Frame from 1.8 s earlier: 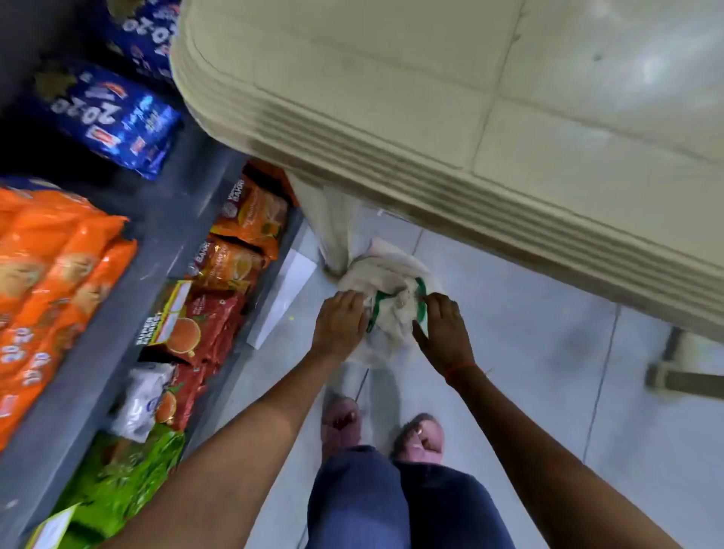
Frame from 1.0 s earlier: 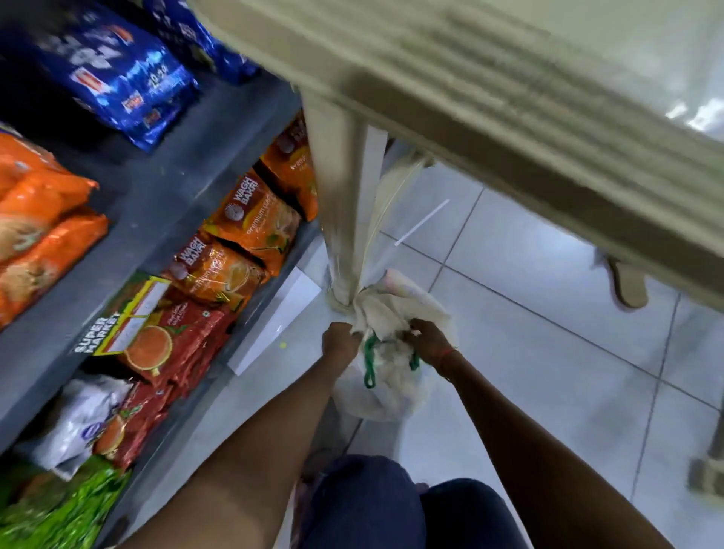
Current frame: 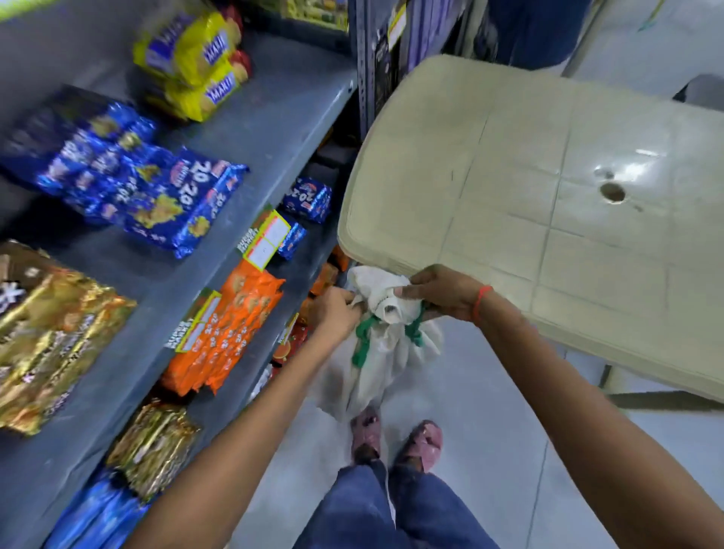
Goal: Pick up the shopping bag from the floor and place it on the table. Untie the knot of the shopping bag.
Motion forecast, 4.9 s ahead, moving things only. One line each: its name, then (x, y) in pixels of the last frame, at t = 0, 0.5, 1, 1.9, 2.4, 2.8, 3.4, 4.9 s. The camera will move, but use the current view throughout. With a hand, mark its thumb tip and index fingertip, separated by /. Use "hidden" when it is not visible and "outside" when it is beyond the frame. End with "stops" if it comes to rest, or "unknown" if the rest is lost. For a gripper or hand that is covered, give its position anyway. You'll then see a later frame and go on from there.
white cloth bag with green handles: (380, 337) (368, 323) (390, 234) (436, 143) (433, 182) (434, 187) (446, 165) (443, 162)
left hand: (369, 301)/(358, 317) (357, 154)/(392, 151) (354, 158)/(358, 163) (424, 83)/(420, 83) (422, 113)/(401, 105) (438, 156)/(401, 150) (465, 82)/(421, 87) (423, 97)/(409, 70)
right hand: (393, 292)/(401, 303) (392, 195)/(398, 207) (417, 23)/(416, 46) (495, 14)/(492, 18) (490, 101)/(504, 115) (460, 171)/(488, 159) (484, 91)/(489, 110) (522, 150)/(541, 144)

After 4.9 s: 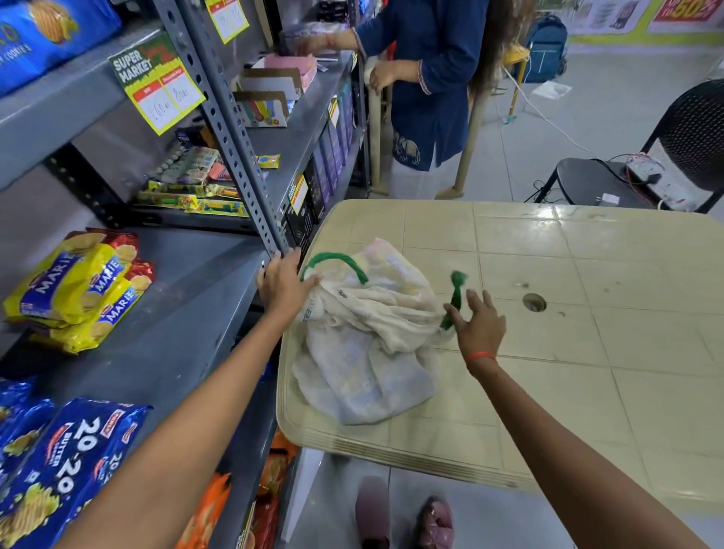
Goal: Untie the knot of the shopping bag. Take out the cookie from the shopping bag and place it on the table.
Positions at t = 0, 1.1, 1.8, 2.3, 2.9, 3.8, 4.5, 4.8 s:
left hand: (330, 278)/(312, 254) (351, 319)/(357, 318) (362, 347)/(366, 321) (315, 281)/(311, 266) (336, 332)/(340, 261) (329, 373)/(332, 291) (359, 338)/(359, 273) (315, 341)/(331, 270)
right hand: (439, 307)/(455, 295) (390, 316)/(396, 304) (384, 313)/(383, 309) (427, 315)/(435, 283) (392, 310)/(421, 273) (392, 378)/(415, 302) (398, 331)/(417, 270) (402, 325)/(417, 258)

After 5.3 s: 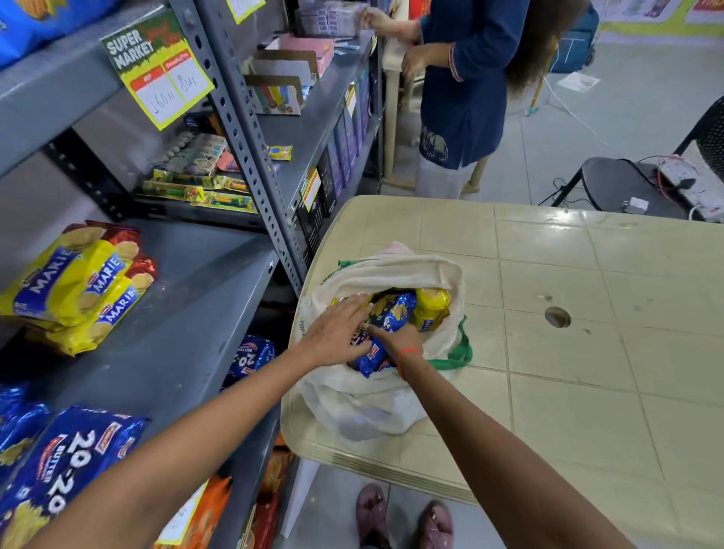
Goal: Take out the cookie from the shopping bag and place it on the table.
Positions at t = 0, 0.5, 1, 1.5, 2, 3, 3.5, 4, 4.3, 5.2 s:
blue 20-20 cookie packet: (382, 331) (430, 323) (532, 331) (523, 332) stops
yellow Marie biscuit packet: (430, 308) (430, 308) (430, 308) (429, 295) (407, 296) (533, 320) (599, 342) stops
blue 20-20 cookie packet: (399, 359) (399, 359) (399, 359) (399, 359) (399, 359) (399, 359) (399, 359) (399, 359) (399, 359) (420, 272)
left hand: (375, 342)/(371, 300) (417, 306)/(407, 290) (507, 340)/(493, 312) (435, 304)/(442, 289) (420, 290)/(396, 305) (533, 322)/(520, 317) (591, 352)/(583, 342) (435, 319)/(439, 308) (375, 341)/(378, 336) (422, 279)/(408, 251)
right hand: (364, 326)/(383, 339) (438, 333)/(439, 320) (537, 335)/(536, 333) (451, 314)/(455, 303) (397, 323)/(422, 305) (546, 314)/(545, 315) (612, 345)/(615, 342) (451, 324)/(447, 319) (415, 337)/(417, 332) (440, 271)/(418, 286)

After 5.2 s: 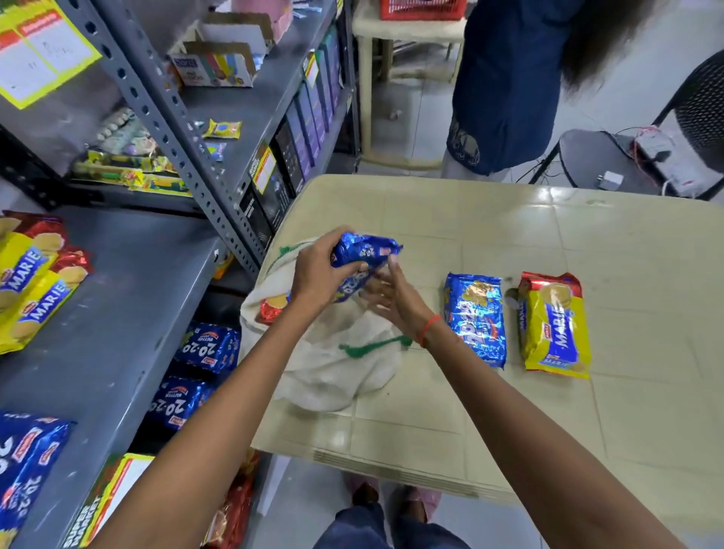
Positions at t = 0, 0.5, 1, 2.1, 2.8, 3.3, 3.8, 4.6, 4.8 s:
blue 20-20 cookie packet: (360, 260) (462, 371) (549, 437) (564, 433) stops
yellow Marie biscuit packet: (274, 308) (274, 308) (274, 308) (291, 287) (318, 303) (441, 374) (468, 418) (565, 313) (565, 312)
left hand: (365, 267)/(352, 237) (453, 346)/(447, 342) (531, 410)/(534, 404) (283, 292)/(291, 275) (293, 277)/(292, 259) (433, 367)/(429, 359) (454, 409)/(457, 401) (554, 302)/(547, 299) (528, 323)/(517, 325)
right hand: (386, 257)/(365, 273) (474, 344)/(481, 360) (565, 405)/(569, 411) (303, 294)/(318, 303) (313, 302)/(316, 297) (452, 368)/(449, 365) (487, 416)/(490, 414) (588, 306)/(595, 303) (611, 356)/(600, 361)

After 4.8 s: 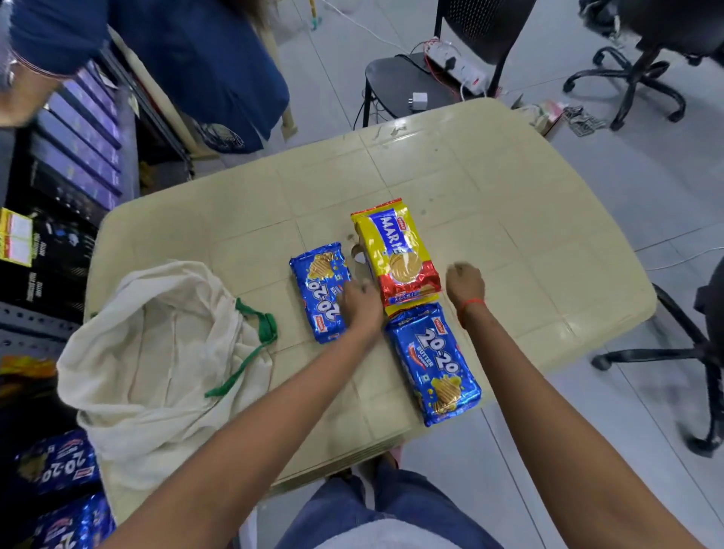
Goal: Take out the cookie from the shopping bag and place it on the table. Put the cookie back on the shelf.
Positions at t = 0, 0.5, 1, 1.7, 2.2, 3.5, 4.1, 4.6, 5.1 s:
blue 20-20 cookie packet: (322, 291) (322, 291) (324, 296) (327, 302) (233, 374) outside outside stops
blue 20-20 cookie packet: (433, 362) (403, 369) (324, 288) (326, 288) (211, 347) outside outside stops
left hand: (365, 280)/(361, 283) (383, 370)/(378, 369) (308, 290)/(307, 294) (329, 256)/(312, 269) (158, 361)/(178, 371) outside outside (334, 229)/(321, 257) (390, 211)/(374, 231)
right hand: (442, 274)/(437, 281) (409, 354)/(416, 361) (338, 282)/(345, 267) (344, 305)/(346, 309) (239, 304)/(249, 324) outside (9, 473)/(56, 468) (378, 265)/(405, 245) (409, 259)/(400, 275)

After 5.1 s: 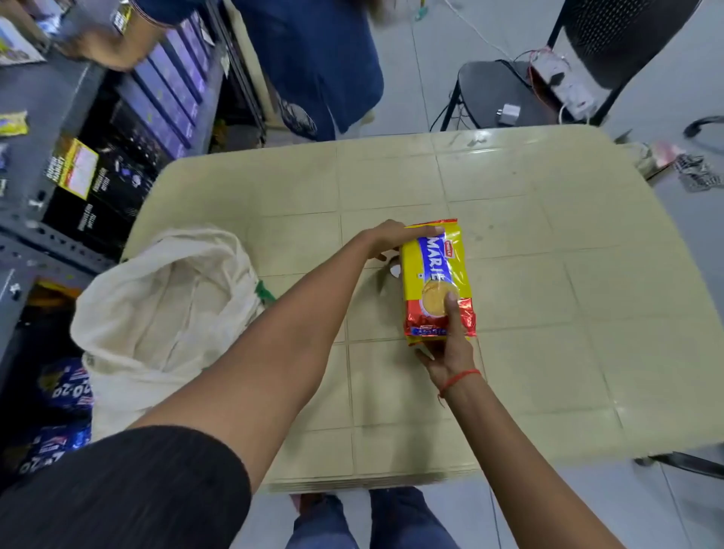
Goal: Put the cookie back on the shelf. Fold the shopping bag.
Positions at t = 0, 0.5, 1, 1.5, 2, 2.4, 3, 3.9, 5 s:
white cloth bag with green handles: (167, 323) (167, 323) (167, 323) (167, 323) (167, 323) (167, 323) (180, 337) (181, 341) (206, 356)
yellow Marie biscuit packet: (433, 300) (338, 301) (72, 364) outside outside outside outside stops
yellow Marie biscuit packet: (437, 280) (333, 261) (23, 329) outside outside outside outside stops
left hand: (442, 232)/(418, 248) (285, 250)/(298, 274) outside outside outside outside (53, 346)/(69, 369) (73, 386)/(85, 386) (128, 384)/(144, 412)
right hand: (447, 293)/(433, 304) (360, 238)/(361, 265) outside/(50, 297) outside outside outside (135, 272)/(161, 273) (164, 257)/(181, 256) (236, 343)/(248, 328)

